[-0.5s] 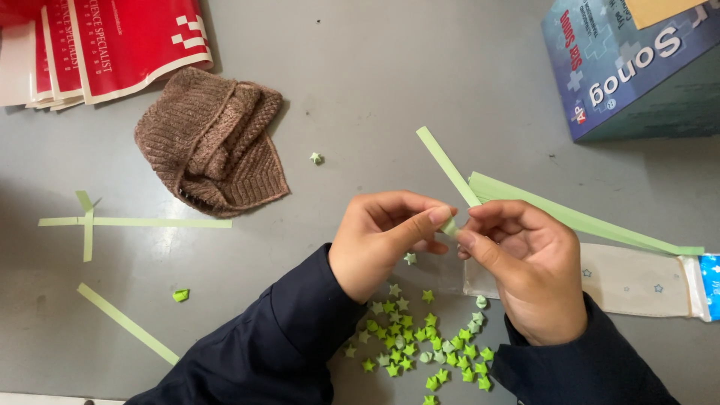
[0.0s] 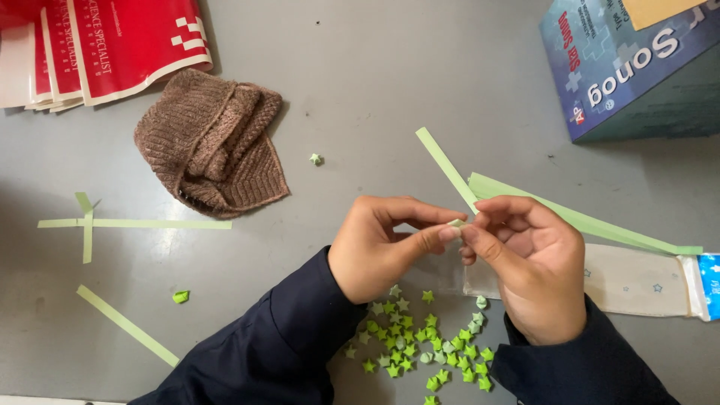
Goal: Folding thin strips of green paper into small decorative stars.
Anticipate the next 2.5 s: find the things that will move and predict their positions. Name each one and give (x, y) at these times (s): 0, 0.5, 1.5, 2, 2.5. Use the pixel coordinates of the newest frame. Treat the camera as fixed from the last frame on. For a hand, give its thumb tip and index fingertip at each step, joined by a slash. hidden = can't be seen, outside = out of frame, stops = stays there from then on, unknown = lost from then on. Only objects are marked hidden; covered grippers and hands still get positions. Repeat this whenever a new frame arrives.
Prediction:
left hand: (455, 232)/(462, 221) (449, 223)/(456, 219) (452, 222)/(466, 221) (446, 212)/(458, 217) (461, 234)/(474, 224)

